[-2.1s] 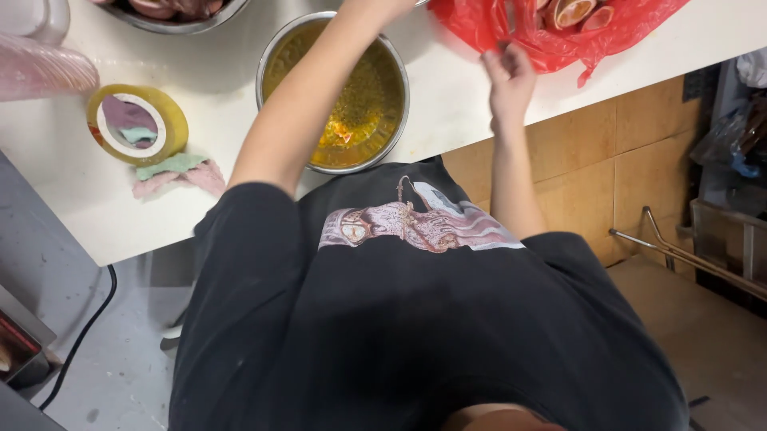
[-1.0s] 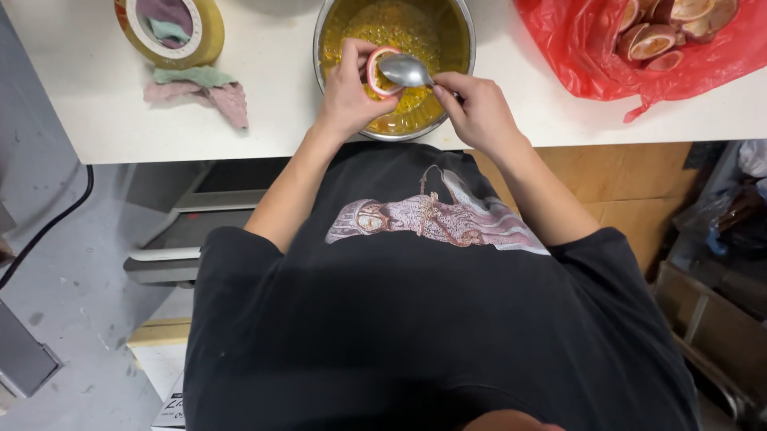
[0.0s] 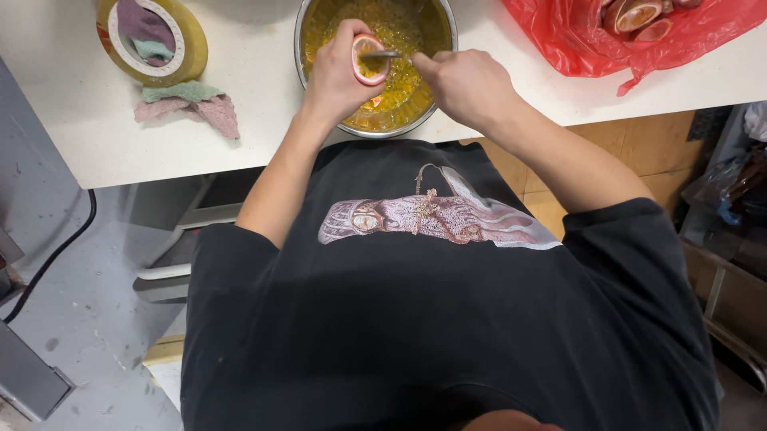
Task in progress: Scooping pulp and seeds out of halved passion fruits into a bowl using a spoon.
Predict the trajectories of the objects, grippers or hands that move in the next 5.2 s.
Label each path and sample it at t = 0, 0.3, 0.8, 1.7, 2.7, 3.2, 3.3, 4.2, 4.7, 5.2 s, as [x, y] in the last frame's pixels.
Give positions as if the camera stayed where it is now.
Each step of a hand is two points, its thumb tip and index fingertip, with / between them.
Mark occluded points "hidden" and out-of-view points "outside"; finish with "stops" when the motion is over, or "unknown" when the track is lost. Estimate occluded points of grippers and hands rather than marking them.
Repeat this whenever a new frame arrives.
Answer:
metal spoon: [393, 54] [396, 42] [398, 51] [400, 73] [416, 77] [397, 69] [386, 76] [398, 84] [382, 101] [364, 99]
passion fruit half: [369, 60] [373, 59] [364, 58] [369, 71] [355, 66] [357, 70] [357, 69] [336, 77] [322, 88] [322, 90]
left hand: [389, 73]/[370, 34] [385, 73]/[370, 33] [368, 71]/[361, 37] [369, 83]/[367, 50] [362, 81]/[355, 47] [363, 77]/[356, 48] [365, 77]/[358, 48] [348, 95]/[331, 49] [330, 107]/[313, 65] [328, 109]/[311, 69]
right hand: [438, 80]/[421, 59] [434, 68]/[432, 60] [418, 68]/[423, 64] [416, 80]/[427, 84] [433, 85]/[434, 86] [413, 81]/[413, 86] [404, 85]/[405, 90] [413, 94]/[418, 97] [397, 108]/[401, 111] [377, 109]/[381, 111]

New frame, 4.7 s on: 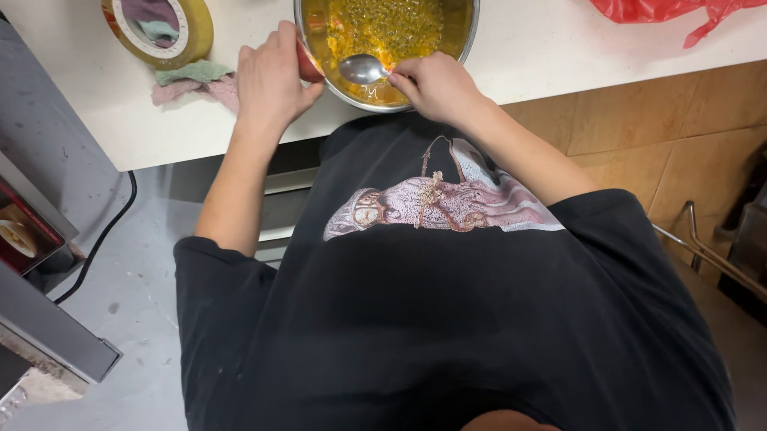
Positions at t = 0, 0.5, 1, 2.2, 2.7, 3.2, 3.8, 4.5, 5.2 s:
metal spoon: [374, 72] [355, 71] [354, 67] [609, 22] [638, 75] outside [400, 5] outside [336, 44]
passion fruit half: hidden hidden hidden hidden hidden outside outside [311, 6] outside
right hand: [390, 80]/[396, 82] [370, 82]/[375, 84] [369, 78]/[376, 81] [608, 52]/[591, 59] [635, 96]/[616, 99] [611, 21]/[588, 30] [422, 31]/[420, 19] [380, 26]/[378, 19] [367, 54]/[371, 53]

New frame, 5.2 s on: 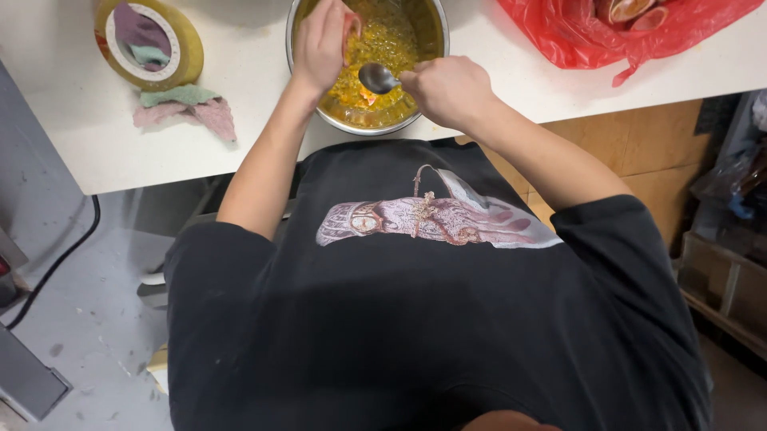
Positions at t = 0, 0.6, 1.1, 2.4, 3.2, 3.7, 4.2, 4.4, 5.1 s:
metal spoon: [386, 80] [386, 48] [387, 44] [390, 68] [388, 65] [382, 66] [384, 79] [387, 66] [414, 42]
passion fruit half: [351, 31] [361, 41] [363, 34] [366, 44] [365, 54] [354, 54] [353, 60] [352, 56] [359, 71]
left hand: [339, 4]/[350, 26] [349, 9]/[360, 31] [351, 6]/[360, 29] [356, 17]/[360, 40] [348, 14]/[366, 45] [337, 18]/[355, 40] [339, 23]/[351, 41] [342, 20]/[350, 39] [349, 45]/[351, 48]
right hand: [413, 90]/[416, 90] [402, 67]/[406, 69] [402, 63]/[402, 66] [404, 79]/[415, 82] [406, 74]/[411, 75] [399, 77]/[400, 80] [400, 85]/[401, 94] [402, 79]/[400, 94] [399, 102]/[417, 62]

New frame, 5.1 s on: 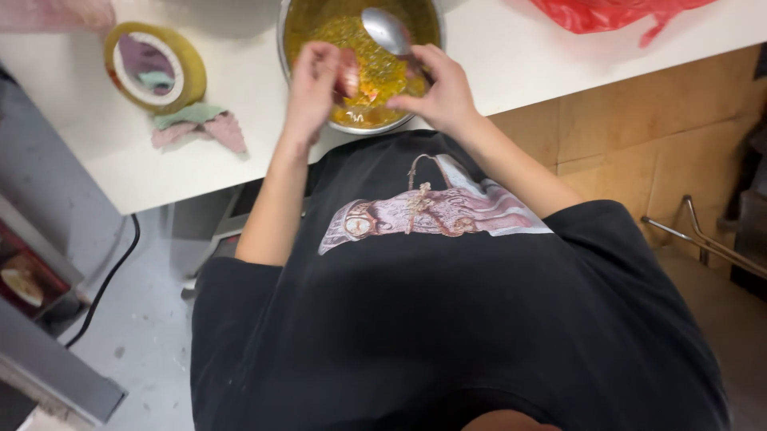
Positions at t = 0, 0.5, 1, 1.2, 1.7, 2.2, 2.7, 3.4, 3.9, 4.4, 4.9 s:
metal spoon: [395, 40] [506, 33] [598, 27] [591, 11] [386, 69] [336, 78] [332, 80] [345, 79] [353, 90] [348, 89] [347, 96]
passion fruit half: hidden hidden hidden hidden [332, 50] [310, 72] [310, 74] [317, 73] [323, 73] stops
left hand: [332, 52]/[336, 53] [427, 15]/outside outside outside [307, 35]/[334, 24] [275, 54]/[320, 54] [277, 53]/[321, 57] [300, 50]/[313, 64] [307, 51]/[313, 66] [310, 46]/[315, 64] [313, 45]/[321, 65]

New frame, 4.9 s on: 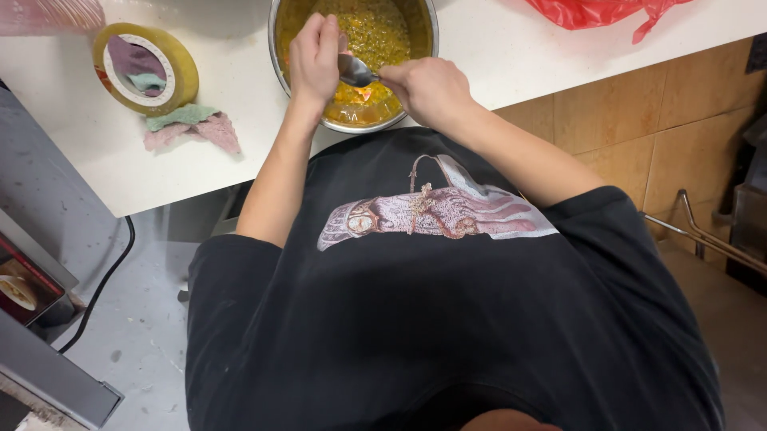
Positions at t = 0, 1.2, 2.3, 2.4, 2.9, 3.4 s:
metal spoon: [363, 73] [373, 70] [374, 44] [372, 47] [370, 46] [380, 53]
left hand: [329, 18]/[336, 41] [323, 21]/[333, 42] [332, 23]/[346, 37] [332, 20]/[347, 39] [328, 13]/[332, 37] [313, 21]/[320, 39]
right hand: [386, 81]/[385, 77] [393, 80]/[392, 75] [401, 61]/[398, 51] [402, 65]/[399, 57] [391, 70]/[384, 63] [403, 77]/[398, 71]

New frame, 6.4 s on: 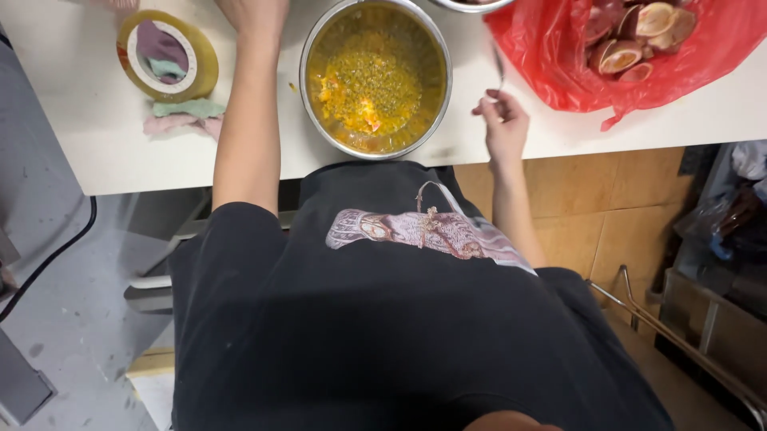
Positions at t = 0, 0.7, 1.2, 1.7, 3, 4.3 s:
metal spoon: [500, 69] [480, 69] [439, 67] [400, 67] [393, 77] [675, 107]
passion fruit half: hidden hidden [348, 34] [373, 68] [364, 72] hidden
right hand: [488, 98]/[491, 90] [465, 102]/[470, 92] [450, 109]/[445, 96] [426, 104]/[415, 74] [420, 102]/[404, 80] [653, 140]/[669, 121]

